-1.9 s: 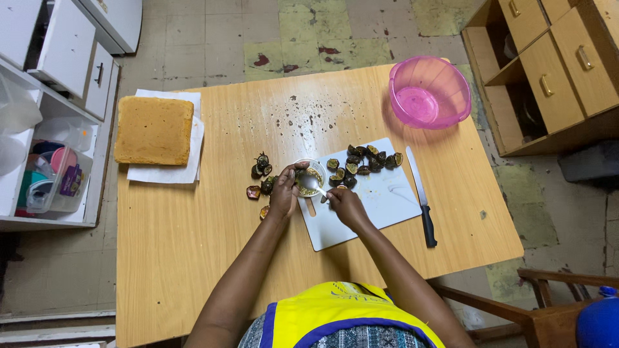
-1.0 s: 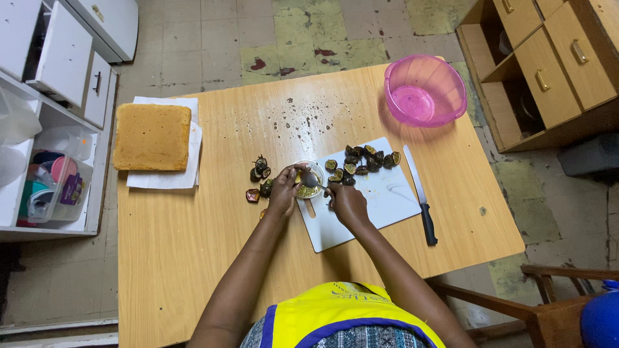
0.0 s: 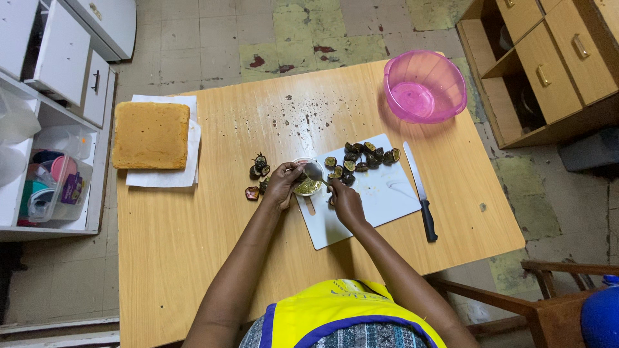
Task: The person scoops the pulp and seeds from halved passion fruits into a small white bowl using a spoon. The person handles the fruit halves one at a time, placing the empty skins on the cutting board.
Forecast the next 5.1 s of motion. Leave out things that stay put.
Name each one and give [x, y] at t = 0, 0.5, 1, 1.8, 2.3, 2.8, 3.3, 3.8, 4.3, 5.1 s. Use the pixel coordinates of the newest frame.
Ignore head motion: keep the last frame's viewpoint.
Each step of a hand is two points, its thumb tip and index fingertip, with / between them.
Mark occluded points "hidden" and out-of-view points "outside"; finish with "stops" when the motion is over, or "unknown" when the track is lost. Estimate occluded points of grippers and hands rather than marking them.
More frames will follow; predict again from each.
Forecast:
metal spoon: [321, 179] [326, 180] [364, 190] [379, 201] [386, 191] [392, 205] [395, 217] [397, 208] [399, 210] [344, 190]
dark passion fruit half: hidden hidden hidden hidden hidden hidden hidden hidden [390, 154] [320, 183]
left hand: [302, 167]/[296, 165] [309, 172]/[300, 164] [299, 183]/[300, 170] [293, 177]/[290, 175] [282, 179]/[280, 175] [281, 199]/[280, 186] [279, 200]/[281, 183] [279, 178]/[286, 166] [394, 164]/[404, 148] [310, 174]/[322, 168]
right hand: [331, 187]/[329, 190] [337, 187]/[335, 190] [372, 199]/[366, 205] [388, 210]/[380, 214] [396, 198]/[389, 203] [400, 216]/[391, 220] [402, 229]/[393, 231] [404, 218]/[395, 220] [407, 221]/[398, 221] [355, 192]/[352, 198]

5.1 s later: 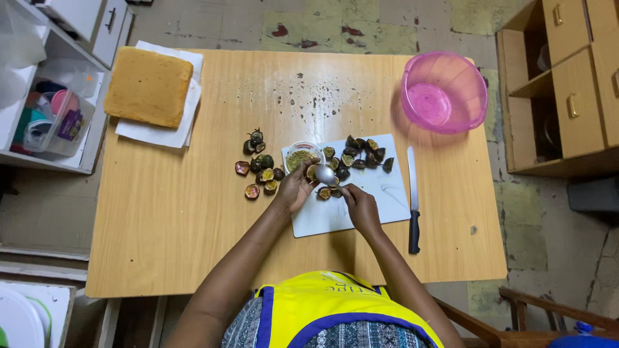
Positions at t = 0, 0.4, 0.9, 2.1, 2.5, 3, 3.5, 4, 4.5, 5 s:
metal spoon: [335, 184] [315, 177] [316, 172] [315, 171] [314, 173] [315, 173] [317, 171] [320, 169] [341, 182] [371, 213]
dark passion fruit half: [311, 172] [300, 158] [298, 153] [301, 149] [301, 152] [298, 149] [298, 153] [297, 154] [271, 153] hidden
left hand: [303, 160]/[317, 157] [291, 158]/[299, 155] [289, 146]/[296, 143] [293, 141]/[299, 136] [293, 145]/[299, 143] [285, 145]/[291, 139] [300, 146]/[298, 144] [307, 157]/[296, 148] [281, 154]/[277, 147] [338, 185]/[341, 172]
right hand: [345, 189]/[340, 194] [324, 180]/[321, 188] [324, 179]/[317, 188] [319, 179]/[316, 191] [320, 181]/[314, 190] [321, 179]/[319, 187] [320, 180]/[317, 178] [325, 179]/[322, 178] [347, 190]/[341, 194] [374, 226]/[364, 221]

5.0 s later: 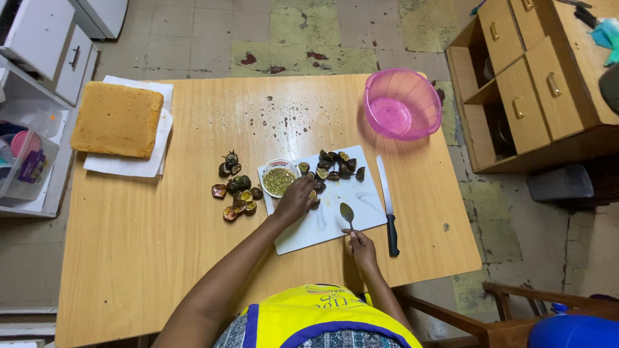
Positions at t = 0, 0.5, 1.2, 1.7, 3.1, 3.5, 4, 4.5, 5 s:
metal spoon: [350, 222] [360, 231] [303, 196] [297, 192] [295, 191] [301, 188] [296, 189] [294, 183] [297, 191]
dark passion fruit half: hidden [336, 174] [284, 183] [277, 179] [274, 179] [270, 177] [276, 177] [272, 176] [269, 175]
left hand: [316, 198]/[317, 185] [341, 193]/[341, 183] [283, 180]/[288, 172] [272, 179]/[276, 169] [273, 175]/[273, 162] [273, 173]/[261, 161] [281, 178]/[278, 166] [281, 183]/[276, 170] [282, 184]/[276, 168]
right hand: [354, 234]/[344, 230] [362, 241]/[355, 237] [314, 200]/[310, 197] [305, 196]/[303, 195] [301, 197]/[301, 201] [307, 195]/[304, 202] [302, 193]/[299, 200] [302, 189]/[300, 194] [303, 197]/[302, 202]

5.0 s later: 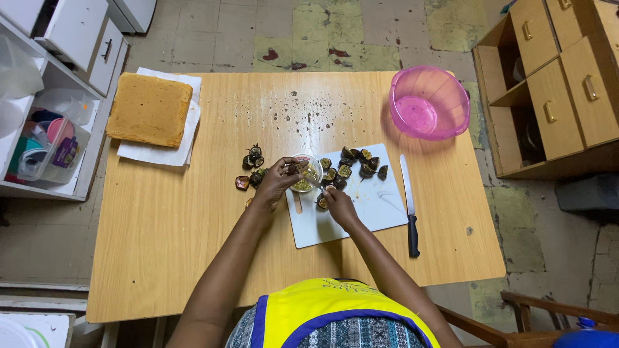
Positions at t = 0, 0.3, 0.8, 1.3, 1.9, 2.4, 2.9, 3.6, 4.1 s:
metal spoon: [318, 186] [315, 190] [313, 187] [313, 182] [370, 204] [375, 214] [361, 208] [325, 188] [320, 184]
dark passion fruit half: [294, 168] [299, 173] [291, 176] [275, 162] [270, 162] hidden hidden hidden hidden
dark passion fruit half: hidden hidden hidden hidden hidden [343, 173] [313, 171] [294, 172] [298, 172]
left hand: [306, 178]/[301, 161] [309, 182]/[304, 165] [299, 183]/[291, 171] [276, 167]/[272, 160] [287, 171]/[283, 160] [342, 186]/[342, 186] [304, 169]/[308, 166] [286, 166]/[292, 158] [291, 167]/[295, 159]
right hand: [324, 192]/[322, 197] [317, 193]/[309, 195] [316, 190]/[306, 194] [321, 193]/[317, 183] [372, 213]/[363, 207] [378, 223]/[368, 216] [363, 216]/[353, 211] [336, 198]/[331, 192] [324, 188]/[321, 183]

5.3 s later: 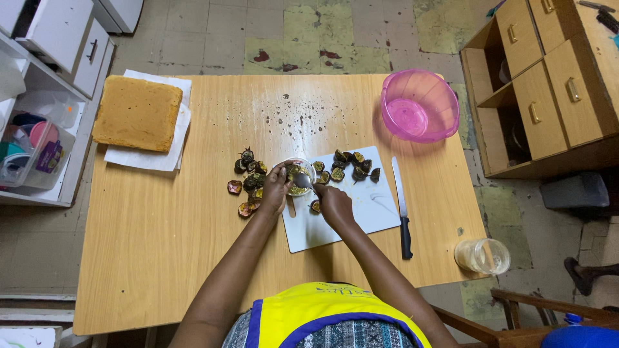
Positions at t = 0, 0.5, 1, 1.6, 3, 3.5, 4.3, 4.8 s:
metal spoon: [311, 186] [308, 182] [310, 180] [308, 181] [315, 177] [304, 185] [334, 188] [368, 213]
left hand: [283, 169]/[290, 161] [288, 169]/[296, 162] [285, 165]/[293, 159] [287, 164]/[294, 157] [288, 162]/[288, 156] [278, 161]/[281, 153] [295, 180]/[293, 160] [295, 177]/[296, 163]
right hand: [317, 191]/[312, 187] [315, 192]/[310, 186] [318, 188]/[313, 185] [311, 184]/[307, 184] [322, 187]/[318, 189] [307, 194]/[304, 197] [339, 198]/[332, 203] [371, 222]/[362, 223]

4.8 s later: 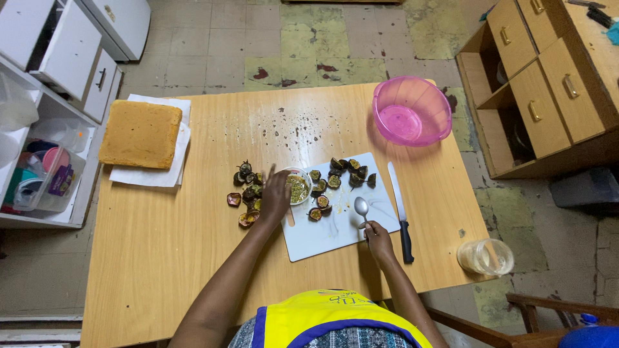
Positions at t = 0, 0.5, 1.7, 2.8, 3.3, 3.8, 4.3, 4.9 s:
metal spoon: [365, 217] [368, 226] [302, 192] [305, 189] [302, 186] [310, 189] [308, 189] [340, 208]
dark passion fruit half: hidden [329, 176] [283, 184] [286, 183] [286, 180] [281, 186] [283, 186] [267, 181]
left hand: [290, 184]/[290, 171] [330, 184]/[331, 181] [276, 182]/[281, 172] [285, 179]/[291, 169] [284, 178]/[291, 167] [285, 180]/[283, 168] [286, 184]/[286, 174] [272, 187]/[268, 172]
right hand: [368, 225]/[360, 227] [372, 237]/[364, 235] [310, 196]/[309, 194] [312, 193]/[309, 190] [309, 190]/[306, 188] [315, 195]/[314, 199] [314, 193]/[311, 198] [346, 215]/[339, 219]

